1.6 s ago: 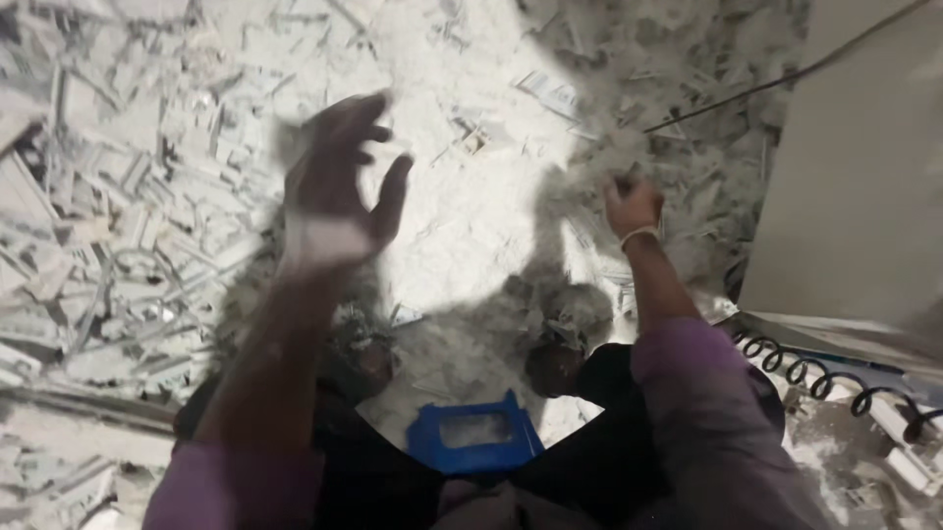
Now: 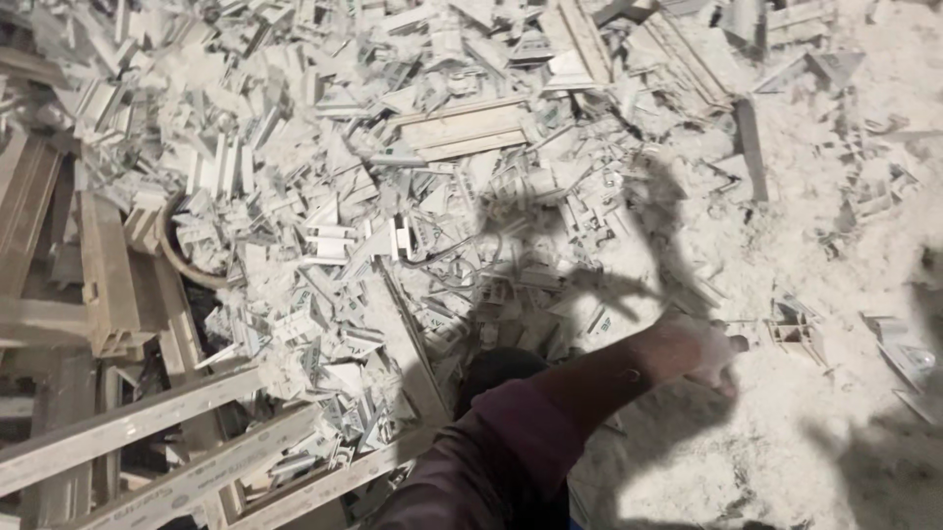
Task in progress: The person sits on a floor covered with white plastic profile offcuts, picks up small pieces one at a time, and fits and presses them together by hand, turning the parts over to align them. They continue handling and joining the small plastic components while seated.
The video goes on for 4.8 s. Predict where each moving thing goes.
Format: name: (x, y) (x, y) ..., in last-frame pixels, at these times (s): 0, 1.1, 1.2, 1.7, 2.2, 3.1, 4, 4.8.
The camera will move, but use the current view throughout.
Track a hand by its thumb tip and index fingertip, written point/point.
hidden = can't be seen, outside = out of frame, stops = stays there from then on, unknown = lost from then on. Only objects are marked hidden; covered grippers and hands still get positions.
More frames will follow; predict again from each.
white ribbed profile offcut: hidden hidden (718, 286) (891, 425) outside outside (909, 496) outside
cream hollow profile offcut: (796, 330) (796, 330) (796, 330) (796, 330) (796, 330) (794, 370) (854, 388) (820, 358)
left hand: (740, 399)/(727, 353) (740, 300)/(777, 295) (734, 302)/(745, 295) (860, 428)/(855, 386) (873, 327)/(876, 314) (860, 353)/(858, 360) outside (795, 426)/(847, 355)

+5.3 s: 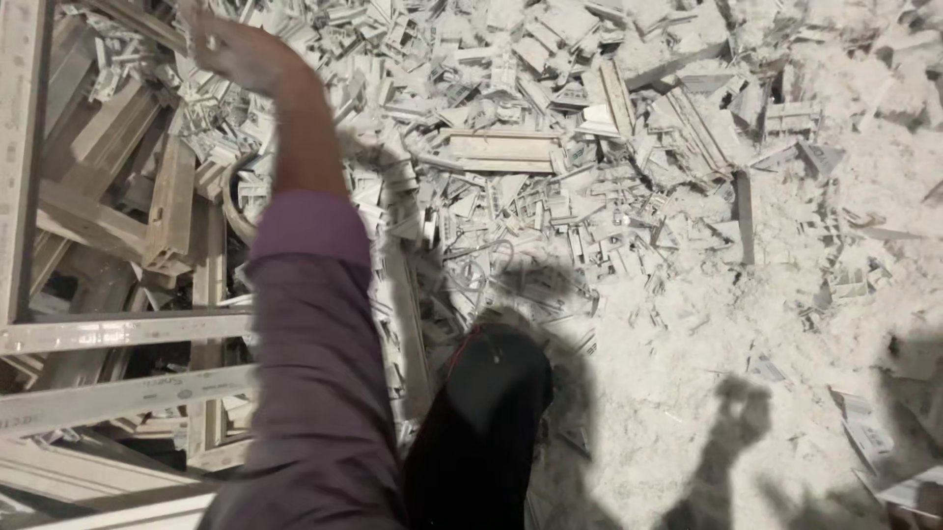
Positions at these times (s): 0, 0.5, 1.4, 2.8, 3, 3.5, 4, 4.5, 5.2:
white ribbed profile offcut: (914, 493) (786, 459) hidden hidden hidden hidden hidden hidden hidden
left hand: outside (710, 487)/(768, 392) outside (750, 379)/(741, 332) (740, 360)/(730, 315) (726, 319)/(715, 283) unknown
right hand: (853, 487)/(902, 466) (773, 476)/(804, 437) (732, 448)/(742, 428) (566, 392)/(564, 383) (591, 420)/(603, 410) outside (550, 427)/(553, 413) (530, 454)/(534, 433) (624, 467)/(649, 449)

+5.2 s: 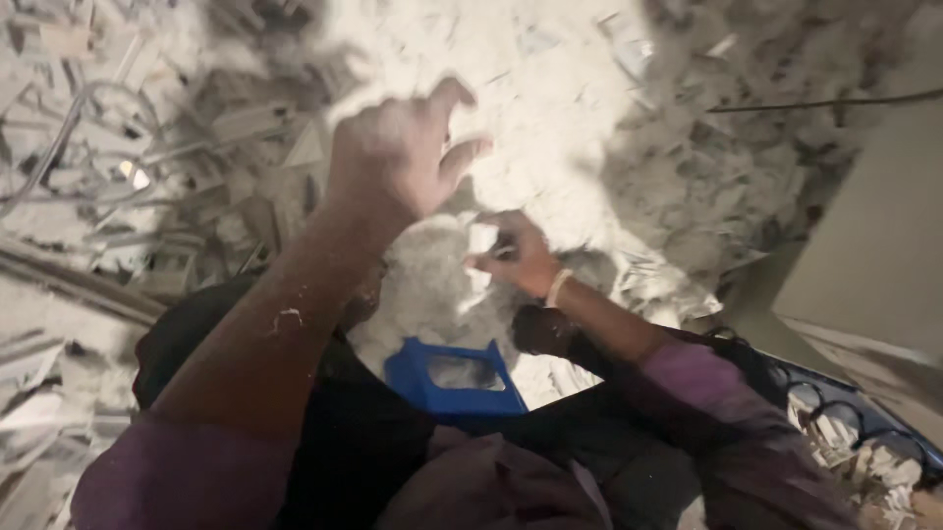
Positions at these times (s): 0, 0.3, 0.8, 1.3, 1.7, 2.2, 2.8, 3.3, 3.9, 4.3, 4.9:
white triangular offcut with green EE lettering: (483, 243) (608, 178) (647, 178) (666, 170) (626, 177) (638, 170) (670, 197) (658, 154) (722, 207) (741, 207) (764, 201)
white triangular offcut with green bar and small print: hidden (587, 188) (533, 132) (575, 162) (551, 169) (558, 163) (553, 169) (579, 157) (554, 187) (567, 220) (560, 217)
left hand: (484, 145)/(462, 103) (583, 232)/(551, 162) (528, 182)/(515, 97) (566, 183)/(538, 78) (550, 187)/(530, 98) (553, 192)/(534, 114) (546, 191)/(532, 133) (560, 187)/(550, 146) (542, 207)/(548, 166) (550, 244)/(565, 203) (546, 245)/(558, 208)
right hand: (468, 264)/(477, 223) (596, 198)/(602, 171) (624, 201)/(648, 175) (648, 196)/(669, 170) (618, 208)/(625, 182) (624, 201)/(637, 176) (643, 219)/(661, 190) (674, 177)/(662, 166) (717, 208)/(725, 166) (769, 203)/(742, 167) (783, 205)/(769, 174)

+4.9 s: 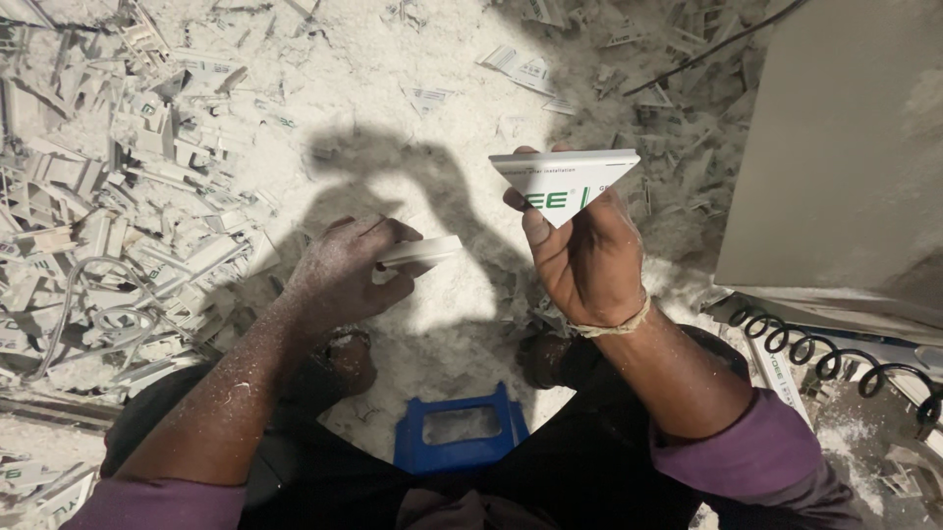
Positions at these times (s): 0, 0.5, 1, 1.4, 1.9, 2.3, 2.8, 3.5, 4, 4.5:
white triangular offcut with green EE lettering: (564, 180) (532, 197) (528, 194) (526, 198) (480, 203) (499, 203) (466, 245) (413, 240) (420, 243) (422, 242)
white triangular offcut with green bar and small print: (420, 252) (417, 245) (426, 277) (463, 313) (471, 275) (492, 264) (461, 308) (477, 237) stops
left hand: (416, 280)/(414, 245) (401, 261)/(408, 234) (415, 276)/(407, 249) (417, 343)/(407, 338) (440, 302)/(428, 297) (471, 299)/(460, 290) (464, 275)/(452, 246) (409, 250)/(417, 222) (420, 260)/(429, 228) (424, 259)/(431, 223)
right hand: (585, 177)/(556, 154) (559, 193)/(531, 167) (546, 195)/(526, 168) (551, 193)/(519, 177) (551, 188)/(472, 186) (513, 228)/(490, 177) (461, 265)/(467, 221) (495, 233)/(494, 213) stops

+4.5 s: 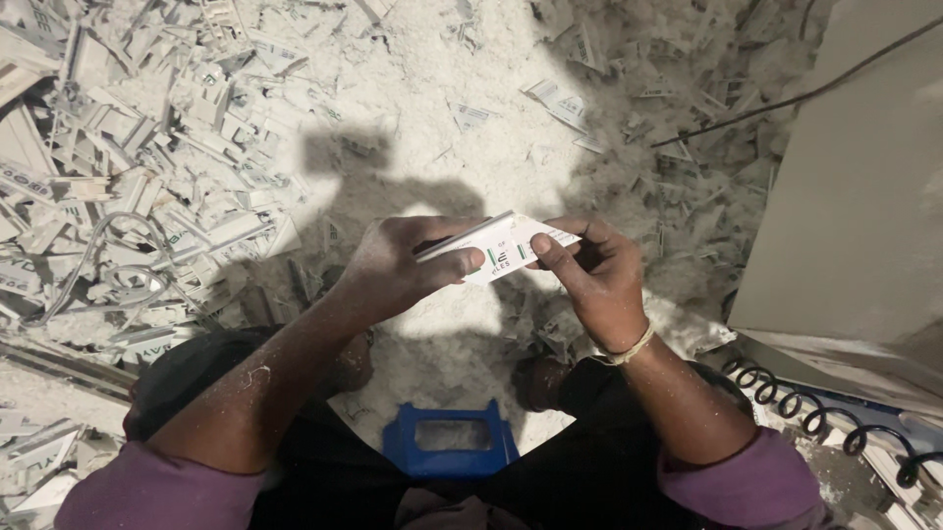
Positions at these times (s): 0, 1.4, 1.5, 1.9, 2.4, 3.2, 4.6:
white triangular offcut with green EE lettering: (474, 246) (473, 253) (473, 253) (473, 254) (456, 271) (451, 283) (425, 285)
white triangular offcut with green bar and small print: (529, 244) (528, 251) (528, 250) (524, 248) (505, 263) (480, 281) hidden
left hand: (478, 261)/(482, 230) (478, 271)/(478, 236) (478, 271)/(480, 237) (473, 255)/(476, 241) (460, 252)/(476, 250) (442, 313)/(439, 271) (412, 309)/(419, 252)
right hand: (540, 242)/(539, 231) (539, 249)/(536, 240) (538, 249)/(535, 240) (534, 247)/(534, 238) (501, 262)/(522, 222) (472, 293)/(479, 269) (503, 159)/(523, 150)

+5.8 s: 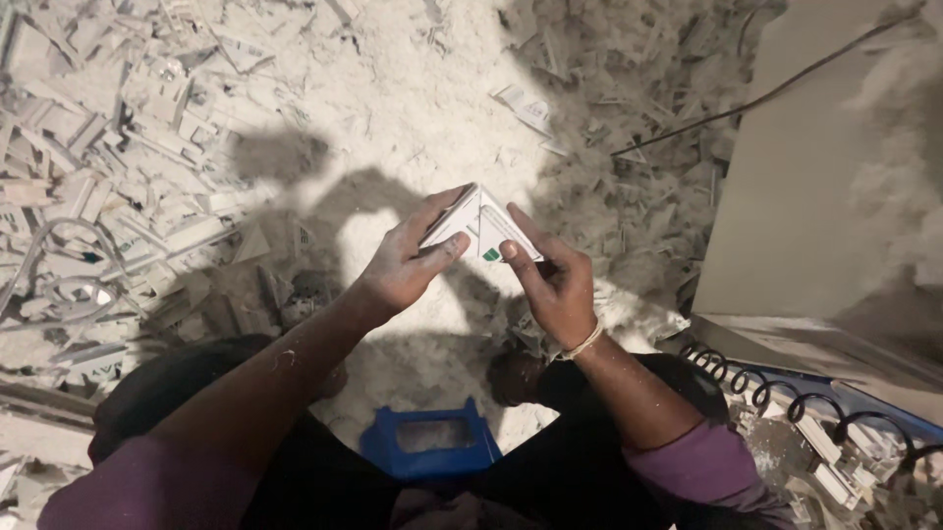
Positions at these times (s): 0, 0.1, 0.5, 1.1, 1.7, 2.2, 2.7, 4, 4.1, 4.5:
white triangular offcut with green EE lettering: (458, 224) (458, 225) (460, 229) (455, 231) (454, 230) (453, 233) (455, 255) (452, 252) stops
white triangular offcut with green logo and outlined label: (502, 231) (502, 232) (504, 234) (502, 235) (503, 237) (502, 240) (502, 257) stops
left hand: (462, 240)/(469, 196) (463, 242)/(472, 196) (461, 247)/(469, 200) (459, 247)/(468, 195) (458, 248)/(468, 195) (458, 253)/(468, 199) (465, 271)/(482, 224) (459, 269)/(468, 221) stops
right hand: (505, 249)/(511, 213) (508, 248)/(514, 212) (509, 252)/(516, 216) (507, 254)/(516, 219) (508, 257)/(516, 222) (507, 261)/(515, 224) (505, 276)/(515, 238) (505, 273)/(513, 235) (501, 271)/(507, 235) (496, 272)/(503, 235)

